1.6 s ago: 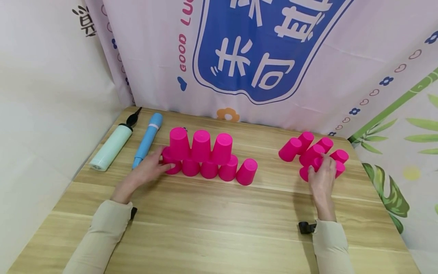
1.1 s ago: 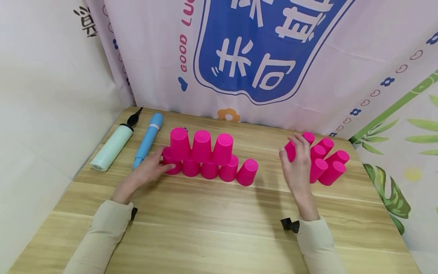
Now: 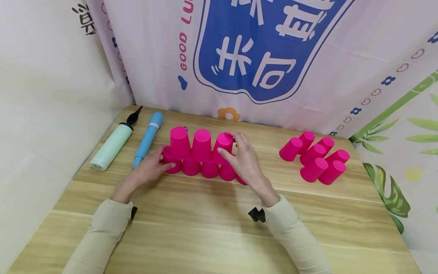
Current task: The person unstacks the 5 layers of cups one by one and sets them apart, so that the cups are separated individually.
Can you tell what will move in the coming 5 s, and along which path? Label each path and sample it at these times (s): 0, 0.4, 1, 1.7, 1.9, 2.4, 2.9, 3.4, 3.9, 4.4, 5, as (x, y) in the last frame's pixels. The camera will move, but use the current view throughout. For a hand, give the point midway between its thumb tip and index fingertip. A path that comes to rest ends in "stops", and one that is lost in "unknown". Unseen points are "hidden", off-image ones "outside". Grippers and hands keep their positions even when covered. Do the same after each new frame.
pink plastic cup: (222, 148) (224, 149) (258, 146) (290, 160) (290, 161) (289, 162) (292, 161) stops
right hand: (216, 142) (219, 142) (256, 140) (287, 151) (287, 153) (287, 154) (289, 153) (286, 144) (247, 136) (205, 135) (195, 138)

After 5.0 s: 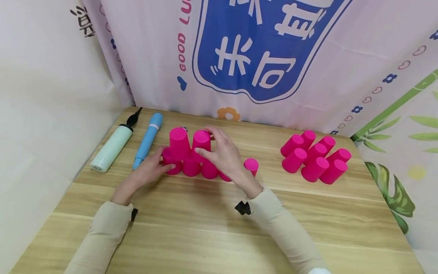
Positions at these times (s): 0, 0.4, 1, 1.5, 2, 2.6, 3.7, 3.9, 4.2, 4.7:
pink plastic cup: (201, 145) (202, 145) (282, 145) (307, 168) (305, 174) (304, 176) stops
pink plastic cup: (179, 144) (179, 144) (179, 144) (179, 144) (179, 144) (179, 144) (179, 144) (179, 144) (180, 143) (196, 150)
right hand: (194, 139) (196, 139) (278, 138) (307, 162) (304, 167) (302, 171) (183, 132) (173, 133) (171, 136) (190, 143)

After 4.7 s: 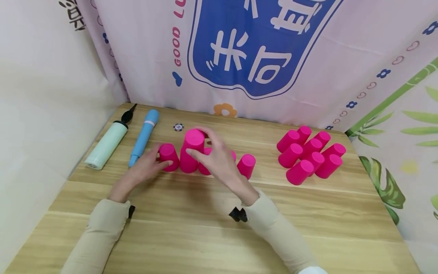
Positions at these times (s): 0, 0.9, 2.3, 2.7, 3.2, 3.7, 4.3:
pink plastic cup: (192, 147) (302, 166) (322, 180) stops
right hand: (186, 139) (299, 157) (322, 173) (322, 173) (324, 171) (300, 155) (238, 160)

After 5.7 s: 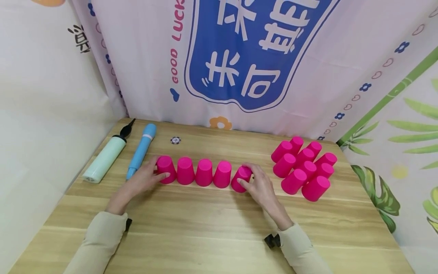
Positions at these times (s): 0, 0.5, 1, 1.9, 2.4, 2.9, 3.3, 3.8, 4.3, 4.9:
pink plastic cup: (241, 179) (241, 179) (256, 174) (348, 178) (333, 186) stops
pink plastic cup: (222, 174) (222, 174) (222, 174) (222, 174) (222, 174) (222, 174) (222, 174) (222, 175) (260, 190) (299, 197)
right hand: (234, 172) (235, 172) (252, 168) (352, 169) (333, 178) unknown

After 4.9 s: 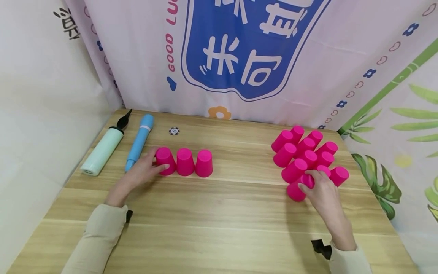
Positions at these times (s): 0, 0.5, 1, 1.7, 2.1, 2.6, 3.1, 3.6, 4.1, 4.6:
pink plastic cup: (204, 163) (204, 163) (204, 163) (204, 163) (203, 163) (210, 164) (254, 152) (264, 151) stops
right hand: (296, 180) (299, 179) (299, 179) (244, 168) (198, 159) (203, 157) (247, 144) (260, 142) (262, 140) (211, 146)

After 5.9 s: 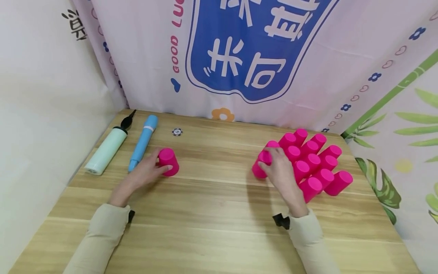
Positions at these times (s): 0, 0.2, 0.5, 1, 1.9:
pink plastic cup: (262, 164) (273, 168) stops
pink plastic cup: (168, 162) (168, 162) (168, 162) (169, 162) (190, 166)
left hand: (163, 158) (163, 158) (163, 158) (163, 158) (183, 162)
right hand: (254, 157) (266, 159) (268, 159) (271, 159) (272, 158)

